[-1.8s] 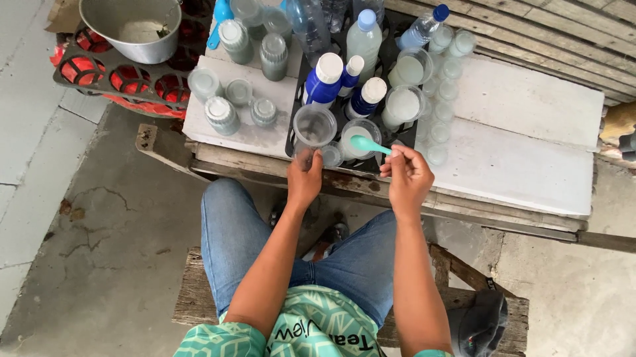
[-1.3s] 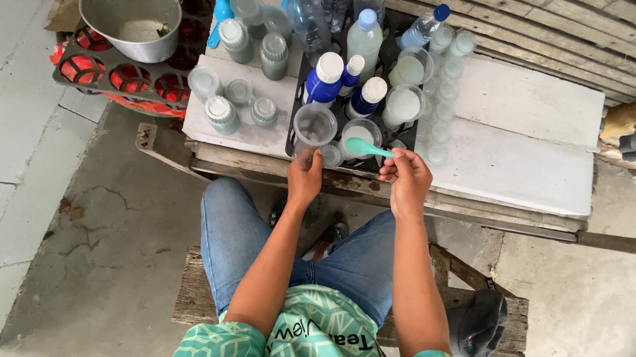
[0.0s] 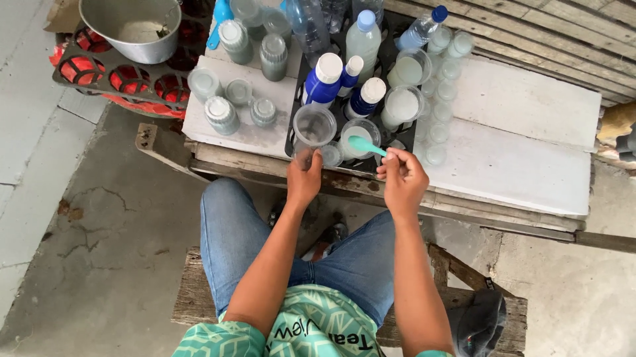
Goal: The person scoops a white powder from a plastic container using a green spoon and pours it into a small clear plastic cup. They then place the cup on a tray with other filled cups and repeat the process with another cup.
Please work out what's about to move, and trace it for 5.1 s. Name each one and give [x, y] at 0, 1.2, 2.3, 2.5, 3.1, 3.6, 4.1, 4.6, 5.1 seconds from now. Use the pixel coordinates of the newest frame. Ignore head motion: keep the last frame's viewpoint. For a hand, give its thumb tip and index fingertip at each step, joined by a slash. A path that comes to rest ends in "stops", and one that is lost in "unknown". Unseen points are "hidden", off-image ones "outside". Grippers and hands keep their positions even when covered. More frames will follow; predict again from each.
green plastic spoon: [367, 146] [361, 148] [362, 148] [365, 148] [355, 149] [350, 153] [363, 149] [349, 156] [354, 152]
right hand: [392, 156]/[388, 153] [386, 156]/[383, 151] [387, 155]/[384, 153] [394, 155]/[391, 153] [378, 165]/[375, 159] [377, 166]/[374, 162] [388, 158]/[384, 154] [374, 166]/[370, 162] [380, 166]/[378, 161]

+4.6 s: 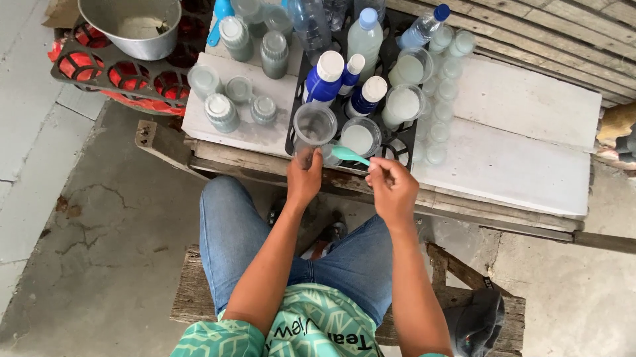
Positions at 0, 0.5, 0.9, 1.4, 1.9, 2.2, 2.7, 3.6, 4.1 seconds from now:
green plastic spoon: [350, 155] [355, 151] [368, 144] [366, 147] [366, 144] [360, 148] [355, 152] [364, 147] [366, 144]
right hand: [374, 165]/[371, 161] [381, 165]/[379, 160] [393, 157]/[391, 153] [394, 155]/[391, 152] [391, 157]/[389, 152] [385, 157]/[383, 153] [381, 159]/[382, 156] [393, 157]/[391, 154] [392, 156]/[391, 151]

